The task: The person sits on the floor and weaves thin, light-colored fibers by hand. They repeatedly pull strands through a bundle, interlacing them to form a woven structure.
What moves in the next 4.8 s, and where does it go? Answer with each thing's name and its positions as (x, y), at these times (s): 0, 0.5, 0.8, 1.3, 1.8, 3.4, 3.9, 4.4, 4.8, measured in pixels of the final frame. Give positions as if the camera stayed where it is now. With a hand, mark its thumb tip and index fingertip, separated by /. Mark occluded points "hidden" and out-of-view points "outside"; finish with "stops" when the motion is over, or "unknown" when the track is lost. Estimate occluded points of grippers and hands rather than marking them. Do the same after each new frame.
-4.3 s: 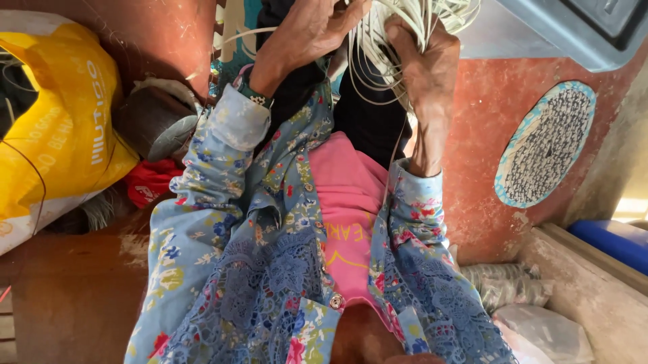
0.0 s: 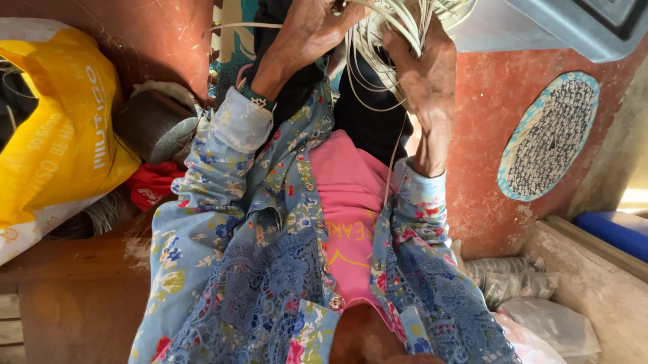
pale fiber weaving with loose strands: (401, 20) (396, 16) (382, 15) (402, 17) (417, 6) outside outside outside outside
right hand: (384, 35)/(390, 9) (373, 32)/(388, 0) outside/(383, 3) (415, 57)/(460, 43) (373, 21)/(389, 16) (366, 33)/outside (372, 42)/outside stops

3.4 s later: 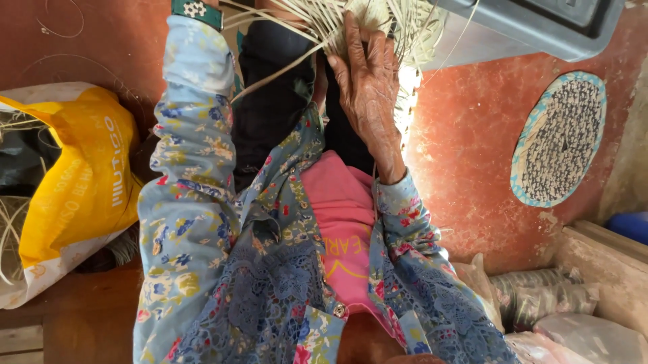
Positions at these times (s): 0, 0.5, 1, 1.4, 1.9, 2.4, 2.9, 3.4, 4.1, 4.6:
pale fiber weaving with loose strands: (373, 18) (376, 7) (372, 7) (368, 19) (374, 23) (375, 29) (366, 37) (363, 34) (366, 43) (363, 39)
right hand: (331, 57)/(350, 16) (336, 64)/(350, 24) (336, 65)/(348, 30) (334, 65)/(349, 27) (348, 63)/(354, 36) (358, 68)/(353, 76) (371, 20)/(356, 14) (363, 8)/(359, 13) (346, 22)/(337, 25) (358, 12)/(351, 30)

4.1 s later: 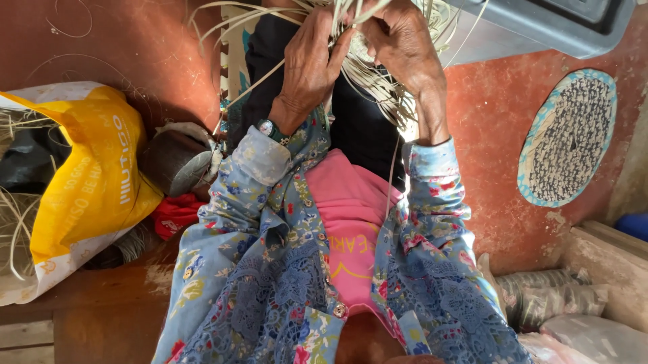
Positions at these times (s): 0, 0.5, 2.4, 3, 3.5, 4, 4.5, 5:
pale fiber weaving with loose strands: (373, 40) (370, 37) (374, 37) (377, 35) (371, 41) (371, 50) (365, 48) (359, 41)
left hand: (352, 39)/(344, 9) (351, 24)/(343, 14) (349, 25)/(337, 0) (346, 13)/outside unknown
right hand: (353, 20)/(344, 23) (365, 10)/(358, 28) (357, 33)/(354, 22) (363, 39)/(350, 23) (363, 37)/(347, 30) (355, 48)/(371, 47) (353, 45)/(352, 41) (357, 40)/(340, 26)

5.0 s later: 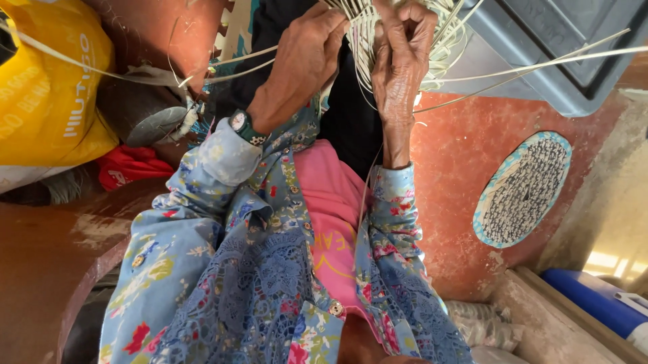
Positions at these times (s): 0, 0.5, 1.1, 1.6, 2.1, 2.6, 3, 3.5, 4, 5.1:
pale fiber weaving with loose strands: (390, 28) (391, 26) (386, 27) (384, 15) (377, 2) outside (372, 2) (379, 14) (376, 13) (380, 9)
left hand: (348, 25)/(343, 33) (348, 26)/(347, 40) (340, 24)/(343, 35) (337, 22)/(343, 32) (331, 23)/(319, 49) (329, 23)/(304, 40) (328, 26)/(331, 42) (334, 18)/(319, 37) (327, 24)/(329, 28) (331, 27)/(333, 30)
right hand: (387, 27)/(377, 4) (382, 20)/(371, 6) (392, 21)/(386, 9) (356, 24)/(347, 21) (337, 25)/(328, 4) (317, 21)/(328, 35) (327, 39)/(334, 51) (342, 47)/(342, 54) (331, 49)/(336, 59) (332, 22)/(328, 15)

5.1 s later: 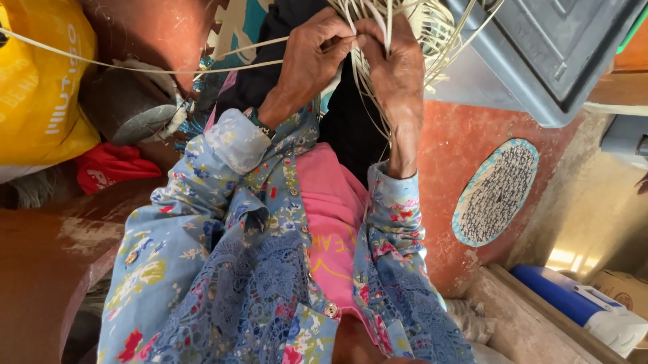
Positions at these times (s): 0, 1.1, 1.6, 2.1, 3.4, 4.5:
pale fiber weaving with loose strands: (405, 28) (402, 24) (397, 27) (392, 23) (397, 36) (396, 34)
left hand: (355, 41)/(356, 44) (356, 37)/(349, 43) (356, 33)/(352, 43) (362, 32)/(345, 39) (361, 28)/(354, 34) (367, 39)/(367, 32)
right hand: (357, 37)/(354, 30) (360, 60)/(359, 63) (364, 30)/(362, 32) (366, 22)/(362, 30) (364, 47)/(365, 45) (364, 18)/(366, 29)

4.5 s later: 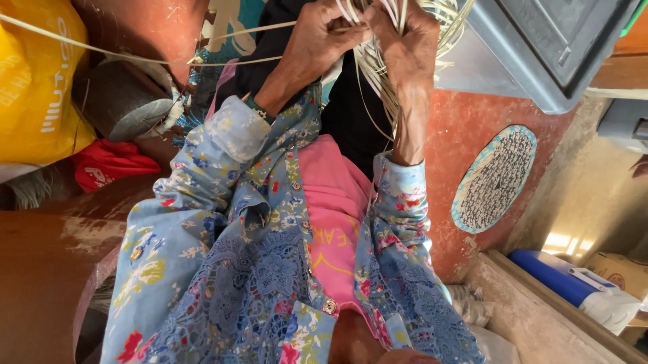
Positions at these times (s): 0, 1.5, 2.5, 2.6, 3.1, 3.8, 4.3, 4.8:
left hand: (369, 31)/(369, 24) (366, 28)/(377, 14) (368, 33)/(365, 36) (366, 34)/(368, 30) (369, 29)/(372, 35) (372, 34)/(375, 36) (368, 32)/(375, 21) (388, 32)/(394, 18)
right hand: (366, 9)/(368, 21) (364, 21)/outside (371, 51)/(391, 29) (371, 45)/(392, 77) (424, 33)/(404, 37) (373, 46)/(382, 44) (406, 42)/(393, 24) (374, 29)/(382, 6)

